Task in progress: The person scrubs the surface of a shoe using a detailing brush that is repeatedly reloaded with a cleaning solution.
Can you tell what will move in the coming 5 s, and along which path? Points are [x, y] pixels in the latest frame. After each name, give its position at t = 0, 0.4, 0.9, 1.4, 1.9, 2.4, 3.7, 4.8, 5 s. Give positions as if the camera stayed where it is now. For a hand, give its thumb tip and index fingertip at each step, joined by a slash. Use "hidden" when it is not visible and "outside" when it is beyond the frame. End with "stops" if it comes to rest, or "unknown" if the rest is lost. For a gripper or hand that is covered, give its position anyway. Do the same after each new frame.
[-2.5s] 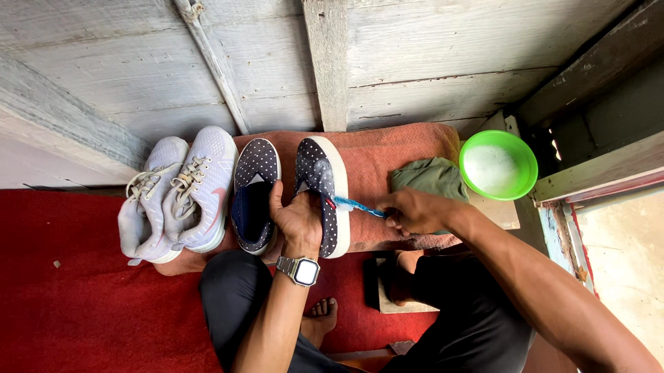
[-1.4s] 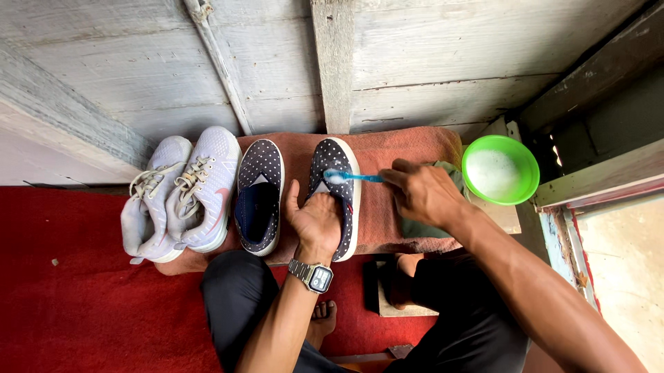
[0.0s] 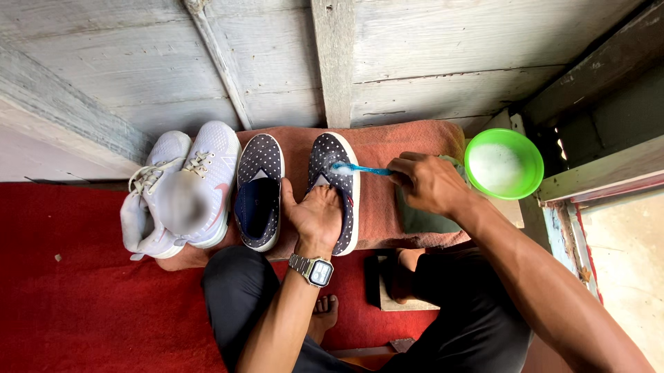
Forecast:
navy polka-dot slip-on shoe: [333, 191] [331, 191] [328, 191] [326, 190] [332, 190] [337, 191] [335, 190] [342, 190] [352, 190]
blue toothbrush: [366, 170] [363, 179] [367, 175] [370, 184] [373, 158] [366, 166] [371, 163] [371, 158] [365, 160]
left hand: [279, 173]/[318, 172] [271, 176]/[314, 174] [267, 181]/[308, 181] [267, 182]/[312, 174] [272, 177]/[321, 169] [282, 172]/[326, 186] [277, 173]/[325, 180] [288, 169]/[339, 170] [303, 169]/[349, 179]
right hand: [397, 180]/[394, 176] [395, 188]/[389, 187] [396, 182]/[385, 178] [392, 184]/[385, 185] [393, 165]/[394, 165] [391, 172]/[387, 173] [394, 172]/[399, 173] stops

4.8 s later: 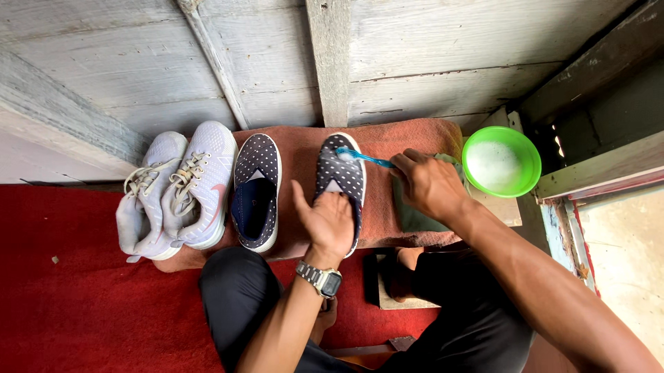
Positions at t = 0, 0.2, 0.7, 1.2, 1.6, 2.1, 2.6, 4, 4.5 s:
blue toothbrush: [368, 159] [362, 160] [357, 171] [370, 151] [367, 168] [367, 181] [394, 153] [377, 178] [367, 188]
left hand: [284, 171]/[336, 170] [300, 170]/[346, 179] [312, 187]/[348, 167] [322, 176]/[360, 164] [376, 207]/[369, 201] [381, 222]/[374, 217] [370, 222]/[367, 218] stops
right hand: [394, 172]/[400, 172] [393, 176]/[393, 174] [389, 182]/[386, 180] [401, 158]/[403, 159] [399, 173]/[400, 173] [391, 168]/[398, 171] [421, 150]/[427, 152] [402, 173]/[404, 173] [393, 184]/[394, 183]

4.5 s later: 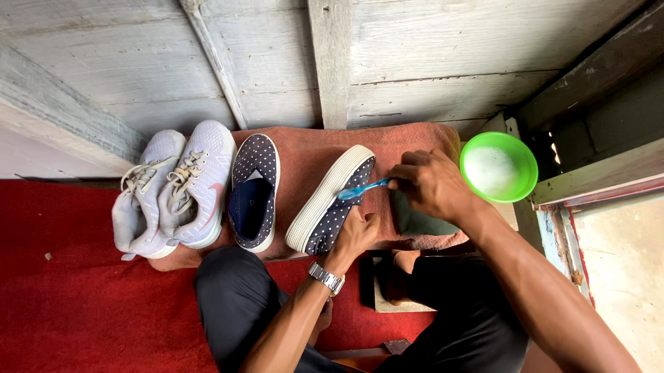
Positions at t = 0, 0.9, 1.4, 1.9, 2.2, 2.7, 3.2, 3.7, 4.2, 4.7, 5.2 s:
navy polka-dot slip-on shoe: [330, 200] [330, 198] [338, 191] [345, 189] [346, 190] [333, 187] [325, 187] [326, 184] [329, 185] stops
blue toothbrush: [367, 188] [365, 188] [369, 170] [369, 158] [369, 156] [358, 172] [364, 158] [360, 179] [365, 163] [362, 183] [372, 187]
left hand: [369, 222]/[367, 219] [363, 218]/[364, 226] [364, 215]/[358, 216] [355, 208]/[331, 206] [308, 164]/[332, 186] [272, 165]/[310, 187] [259, 163]/[303, 180] [262, 168]/[306, 168] [265, 169]/[310, 165] [270, 175]/[316, 162] [269, 173]/[323, 160]
right hand: [393, 184]/[394, 184] [389, 185]/[393, 184] [398, 171]/[398, 174] [398, 167]/[396, 167] [400, 164]/[397, 164] [392, 182]/[382, 176] [396, 173]/[390, 175] [382, 185]/[383, 187] [386, 171]/[394, 178] [379, 191]/[388, 192] [388, 186]/[390, 182]

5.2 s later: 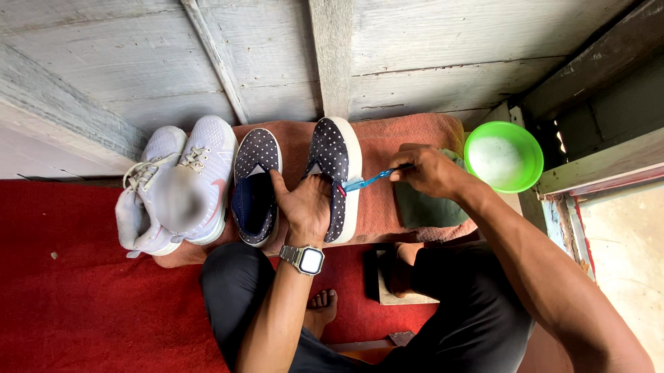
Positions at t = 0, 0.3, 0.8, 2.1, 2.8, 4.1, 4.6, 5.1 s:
navy polka-dot slip-on shoe: [333, 179] [336, 179] [337, 180] [336, 179] [339, 178] [319, 172] [324, 176] [337, 182]
blue toothbrush: [373, 179] [372, 180] [368, 167] [352, 157] [348, 162] [357, 163] [363, 158] [363, 157]
left hand: [270, 167]/[323, 153] [274, 166]/[326, 153] [272, 166]/[328, 155] [285, 171]/[331, 174] [281, 169]/[330, 171] [264, 175]/[305, 161] [262, 171]/[313, 156] [282, 169]/[325, 178]
right hand: [389, 178]/[391, 173] [388, 177]/[392, 175] [389, 172]/[391, 174] [376, 172]/[377, 173] [371, 179]/[376, 181] [381, 177]/[386, 179] [388, 172]/[392, 173] [388, 170]/[390, 172]

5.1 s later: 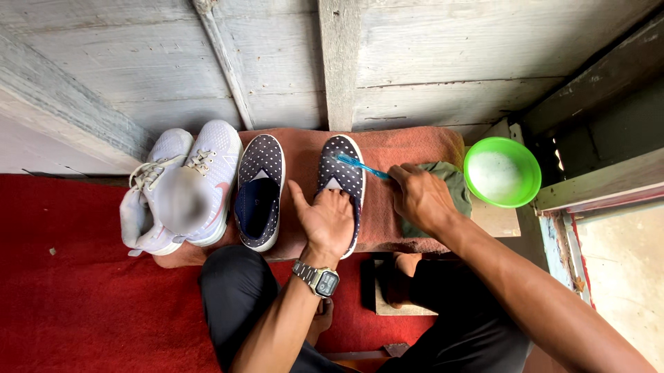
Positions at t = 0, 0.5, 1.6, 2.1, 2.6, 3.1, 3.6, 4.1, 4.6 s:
blue toothbrush: [366, 168] [362, 168] [366, 165] [359, 187] [365, 174] [363, 176] [366, 171] [363, 177] [369, 166]
left hand: [286, 178]/[328, 188] [292, 170]/[337, 192] [316, 172]/[352, 176] [337, 175]/[355, 170] [302, 179]/[342, 165] [294, 182]/[345, 160] [285, 179]/[337, 159] [273, 180]/[323, 177] [267, 181]/[318, 182]

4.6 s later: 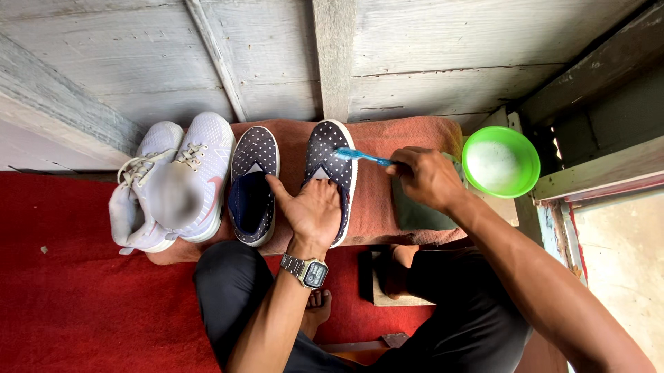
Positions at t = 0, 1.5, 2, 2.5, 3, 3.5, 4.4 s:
navy polka-dot slip-on shoe: [329, 181] [332, 184] [330, 183] [337, 184] [346, 181] stops
blue toothbrush: [367, 157] [364, 183] [371, 185] [388, 133] [533, 178] [512, 181] [498, 186]
left hand: [262, 174]/[314, 174] [271, 177]/[320, 166] [269, 174]/[319, 162] [279, 164]/[323, 169] [302, 168]/[339, 153] [306, 162]/[336, 168] [300, 157]/[327, 166]
right hand: [393, 169]/[394, 170] [383, 188]/[384, 187] [388, 185]/[394, 184] [418, 153]/[414, 151] [552, 201]/[555, 206] [531, 200]/[533, 211] [521, 198]/[517, 211]

